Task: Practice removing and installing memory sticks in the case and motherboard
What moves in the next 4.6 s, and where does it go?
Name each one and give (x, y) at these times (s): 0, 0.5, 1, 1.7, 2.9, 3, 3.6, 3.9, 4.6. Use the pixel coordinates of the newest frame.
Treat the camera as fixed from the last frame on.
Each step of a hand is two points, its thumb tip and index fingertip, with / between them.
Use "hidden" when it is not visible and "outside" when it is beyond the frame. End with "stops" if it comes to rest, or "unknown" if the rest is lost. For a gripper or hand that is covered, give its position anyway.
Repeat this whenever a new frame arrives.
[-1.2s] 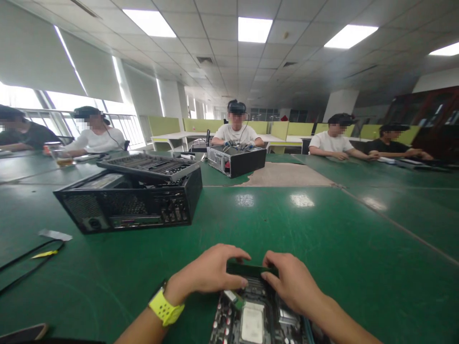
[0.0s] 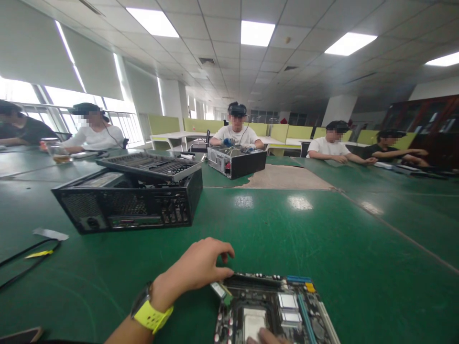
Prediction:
computer motherboard: (307, 287) (368, 245) (368, 244) (370, 250) (246, 324) (239, 320) (237, 320) (242, 321) (242, 328)
green memory stick with white label: (222, 292) (222, 292) (237, 293) (254, 293) hidden hidden (233, 266) (229, 283) (214, 257)
left hand: (231, 274)/(233, 261) (231, 259)/(229, 255) (235, 261)/(225, 267) (257, 306)/(249, 299) (230, 319)/(242, 273) (225, 317)/(234, 283) (225, 313)/(224, 257) (207, 313)/(209, 307) (223, 272)/(213, 267)

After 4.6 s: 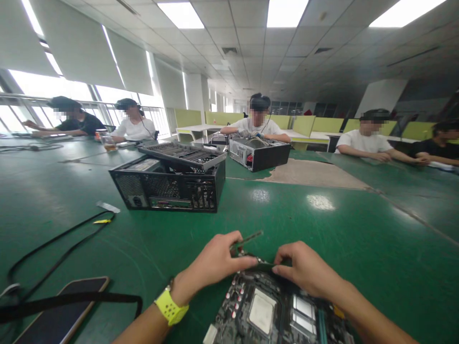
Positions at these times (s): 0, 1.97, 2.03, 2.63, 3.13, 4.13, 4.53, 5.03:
computer motherboard: (278, 311) (313, 295) (330, 276) (363, 243) (380, 226) (289, 304) stops
green memory stick with white label: (246, 241) (191, 222) (187, 223) (150, 238) stops
left hand: (251, 257)/(240, 250) (186, 227)/(182, 225) (181, 229)/(177, 228) (208, 237)/(201, 245) (247, 255)/(232, 272) (257, 278)/(259, 272) (257, 271)/(258, 272) (254, 268)/(256, 269)
right hand: (279, 269)/(280, 272) (285, 321)/(275, 286) (304, 295)/(296, 265) unknown

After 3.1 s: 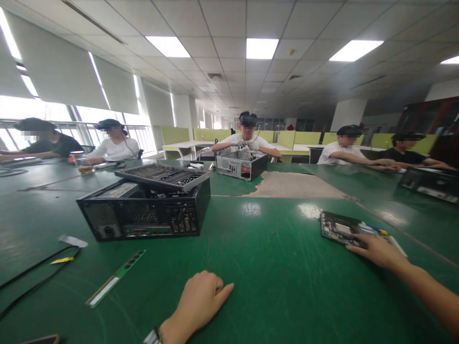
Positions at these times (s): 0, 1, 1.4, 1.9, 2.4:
computer motherboard: (359, 235) (271, 337) stops
left hand: (230, 283)/(214, 306) (239, 310)/(242, 302) (239, 301)/(240, 303) stops
right hand: (348, 244)/(352, 235) outside/(277, 333) (269, 304)/(267, 305) (269, 303)/(265, 300) (269, 308)/(268, 300)

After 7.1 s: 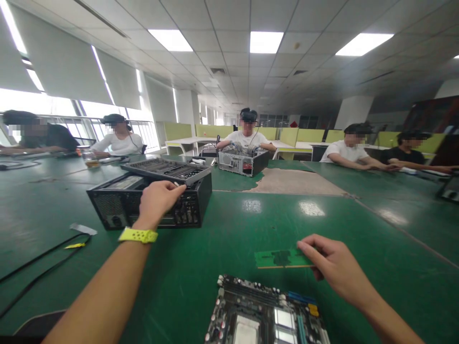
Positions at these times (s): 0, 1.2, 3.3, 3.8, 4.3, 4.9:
computer motherboard: (265, 318) (265, 318) (265, 318) (324, 277) (351, 258) (259, 311)
green memory stick with white label: (283, 258) hidden hidden (169, 229) (166, 230) (242, 261)
left hand: (190, 191)/(182, 199) (243, 288)/(249, 287) outside/(292, 300) (172, 231)/(164, 245) (171, 233)/(169, 238) (241, 272)/(238, 272)
right hand: (300, 246)/(300, 258) (272, 305)/(270, 293) unknown

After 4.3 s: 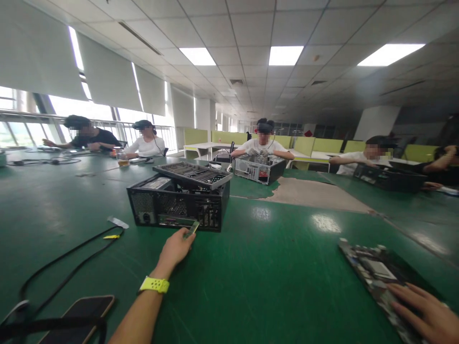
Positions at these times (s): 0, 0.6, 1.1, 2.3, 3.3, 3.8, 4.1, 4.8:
computer motherboard: (384, 282) (285, 325) (283, 320) (288, 325) (288, 320) (295, 320) (346, 318) outside
green memory stick with white label: (191, 230) (267, 270) (213, 227) (171, 244) (171, 244) (171, 244) (179, 238) (259, 264)
left hand: (193, 234)/(191, 238) (264, 281)/(260, 281) (209, 234)/(204, 239) (284, 285)/(284, 287) (269, 279)/(270, 285) (244, 251)/(243, 247) (180, 240)/(176, 235) (249, 272)/(252, 270)
right hand: (392, 311)/(379, 294) (303, 308)/(300, 304) (293, 295)/(291, 286) (298, 281)/(296, 274) (277, 318)/(271, 287) (291, 315)/(281, 288) unknown

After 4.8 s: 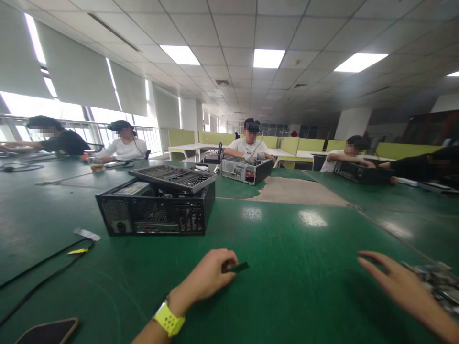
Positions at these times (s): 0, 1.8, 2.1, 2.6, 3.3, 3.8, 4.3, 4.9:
computer motherboard: (437, 287) (410, 284) (287, 284) (251, 304) stops
green memory stick with white label: (235, 268) (217, 252) (168, 249) (160, 262) stops
green memory stick: hidden hidden hidden hidden hidden (271, 271) (154, 240) (162, 244)
left hand: (230, 276)/(234, 274) (208, 262)/(214, 248) (163, 248)/(160, 241) (237, 275)/(239, 259) (166, 255)/(165, 249) (240, 273)/(243, 252) (157, 250)/(156, 248) (160, 268)/(159, 262)

